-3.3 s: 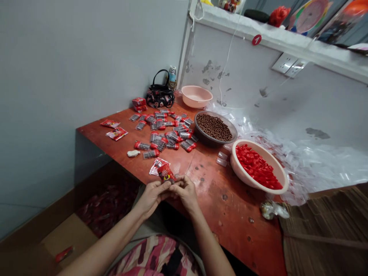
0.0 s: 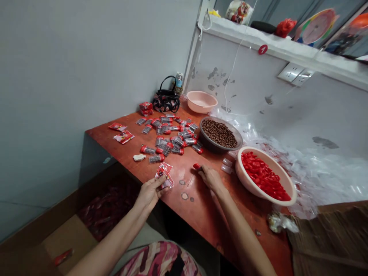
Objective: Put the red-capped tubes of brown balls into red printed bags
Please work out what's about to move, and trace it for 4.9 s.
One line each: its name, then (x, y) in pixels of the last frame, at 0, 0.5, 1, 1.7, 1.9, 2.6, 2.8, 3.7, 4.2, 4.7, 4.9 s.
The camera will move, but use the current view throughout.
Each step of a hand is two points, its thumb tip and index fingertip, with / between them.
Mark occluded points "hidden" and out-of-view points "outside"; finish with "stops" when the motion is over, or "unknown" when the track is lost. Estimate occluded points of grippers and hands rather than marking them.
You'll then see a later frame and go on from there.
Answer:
red printed bag: (164, 179) (177, 175) (184, 178) (187, 177) (188, 177) (183, 178) (183, 177) (188, 178) (186, 180) (183, 183) (184, 183)
red-capped tube of brown balls: (198, 167) (185, 189) (185, 190) (189, 191) (187, 191) (185, 191) (184, 190) (186, 188) (185, 190) (183, 193) (184, 193)
left hand: (165, 177)/(165, 179) (177, 176)/(176, 176) (184, 180)/(183, 179) (188, 185)/(184, 191) (189, 185)/(187, 194) (184, 186)/(184, 189) (183, 184)/(184, 188) (184, 188)/(186, 190) (179, 188)/(182, 187) (177, 191)/(179, 192) (177, 191)/(179, 191)
right hand: (201, 172)/(199, 172) (185, 195)/(183, 194) (186, 196)/(184, 196) (187, 194)/(186, 197) (189, 192)/(185, 197) (188, 196)/(188, 192) (186, 197)/(187, 193) (189, 195)/(189, 193) (189, 196)/(188, 195) (186, 199)/(186, 200) (187, 199)/(186, 200)

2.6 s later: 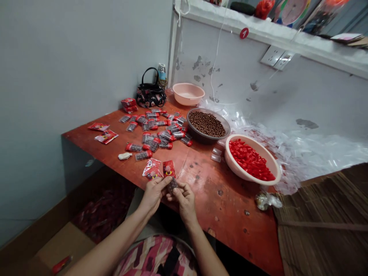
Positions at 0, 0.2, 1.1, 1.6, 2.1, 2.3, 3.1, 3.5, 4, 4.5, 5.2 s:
red printed bag: (169, 171) (168, 170) (174, 171) (173, 173) (170, 176) (171, 176) (166, 175) (165, 176) (164, 176) (165, 180) hidden
left hand: (171, 179)/(171, 182) (169, 177)/(171, 181) (171, 181)/(173, 183) (166, 182)/(169, 180) (163, 184)/(166, 186) (163, 185)/(166, 185) (162, 179)/(164, 182) (165, 180)/(166, 183) (165, 182)/(167, 186) (167, 188)/(168, 194) (155, 183)/(157, 174)
right hand: (176, 188)/(176, 184) (174, 190)/(175, 185) (177, 187)/(177, 186) (176, 188)/(176, 188) (174, 191)/(174, 192) (174, 191)/(175, 192) (171, 192)/(173, 190) (169, 194)/(172, 192) (169, 193)/(172, 192) (168, 191)/(172, 190) (166, 185)/(167, 188)

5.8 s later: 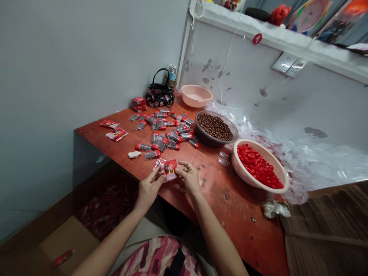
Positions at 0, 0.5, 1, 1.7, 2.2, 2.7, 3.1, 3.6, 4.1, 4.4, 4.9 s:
red printed bag: (170, 169) (159, 173) (157, 173) (161, 170) (171, 169) (175, 166) (177, 166) (178, 166) (176, 168) (175, 170) (179, 170)
red-capped tube of brown balls: (174, 146) (172, 146) (186, 159) (175, 179) (176, 178) (178, 179) (179, 179) (180, 180) (178, 181) (179, 182) (181, 183)
left hand: (166, 178)/(167, 170) (159, 176)/(160, 180) (157, 174)/(156, 177) (160, 169)/(159, 167) (170, 168)/(170, 169) (177, 173)/(179, 175) (179, 173)/(180, 178) (180, 175)/(181, 180) (179, 176)/(180, 182) (179, 178)/(180, 184) (181, 178)/(181, 183)
right hand: (176, 170)/(179, 164) (176, 149)/(175, 148) (195, 157)/(192, 153) (177, 185)/(177, 184) (177, 185)/(178, 184) (179, 185)/(180, 185) (182, 183)/(182, 184) (183, 183)/(182, 185) (181, 185)/(182, 187) stops

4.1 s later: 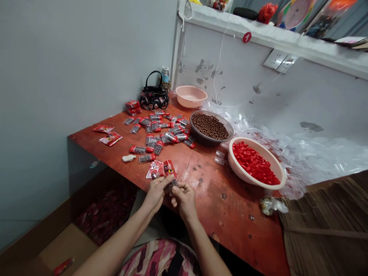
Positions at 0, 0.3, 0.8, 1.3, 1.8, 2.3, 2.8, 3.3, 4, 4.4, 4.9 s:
red printed bag: (169, 169) (168, 172) (171, 172) (172, 175) (172, 178) (175, 177) (172, 178) (171, 179) (176, 180) (177, 182) (184, 190)
red-capped tube of brown balls: (172, 182) (173, 184) (175, 184) (176, 187) (176, 189) (179, 191) (179, 194) (176, 192) (178, 196) (179, 198) (182, 206)
left hand: (173, 177)/(175, 183) (173, 180)/(174, 185) (175, 179)/(176, 184) (179, 185)/(180, 192) (180, 187)/(185, 187) (176, 185)/(178, 191) (178, 186)/(181, 185) (174, 187)/(180, 184) (178, 187)/(179, 190) (180, 188)/(182, 191) (182, 191)/(184, 194)
right hand: (175, 187)/(177, 188) (176, 188)/(177, 189) (176, 189)/(178, 189) (178, 191)/(179, 192) (176, 198)/(177, 198) (180, 196)/(181, 194) (178, 200)/(178, 197) (179, 199)/(178, 196) (187, 193)/(184, 185) (187, 192)/(185, 192) (188, 215)/(187, 216)

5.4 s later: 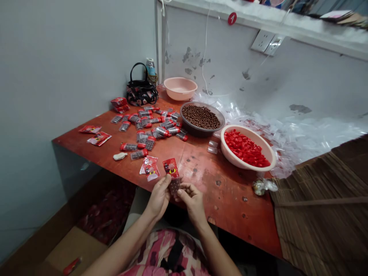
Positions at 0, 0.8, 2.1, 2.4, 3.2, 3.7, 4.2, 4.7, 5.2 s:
red printed bag: (150, 168) (150, 168) (149, 168) (157, 170) (142, 184) (139, 172) (147, 167) (157, 165) (159, 163)
red-capped tube of brown balls: (139, 154) (139, 154) (139, 154) (139, 154) (135, 156) (173, 160) (172, 160) (168, 178) (169, 177)
left hand: (171, 176)/(179, 175) (177, 184)/(180, 188) (152, 175)/(156, 168) (155, 177)/(153, 165) (145, 185)/(146, 189) (140, 174)/(141, 174) (147, 166)/(147, 165) (156, 165)/(156, 165) (164, 168)/(166, 169)
right hand: (180, 190)/(180, 187) (181, 189)/(181, 190) (165, 176)/(165, 176) (164, 167)/(167, 161) (134, 157)/(136, 152) (179, 159)/(171, 159) (172, 164)/(173, 166) (165, 182)/(167, 180) (167, 182)/(170, 182)

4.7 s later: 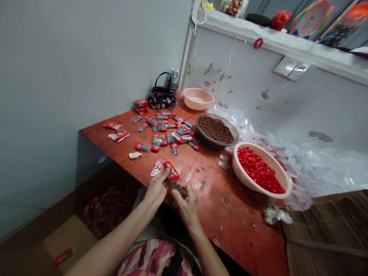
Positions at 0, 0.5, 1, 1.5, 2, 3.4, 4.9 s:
red printed bag: (171, 171) (174, 169) (175, 168) (176, 169) (179, 175) hidden hidden
red printed bag: (158, 168) (158, 168) (158, 168) (158, 168) (158, 168) (158, 168) (165, 169)
left hand: (170, 171)/(169, 170) (178, 175)/(178, 177) (180, 175)/(181, 177) (180, 177)/(182, 177) (181, 182)/(182, 185) (139, 164)/(141, 159) (162, 176)/(160, 164)
right hand: (176, 190)/(178, 188) (178, 190)/(180, 190) (179, 188)/(181, 189) (179, 189)/(181, 190) (178, 191)/(182, 187) (160, 189)/(160, 194) (168, 169)/(172, 162)

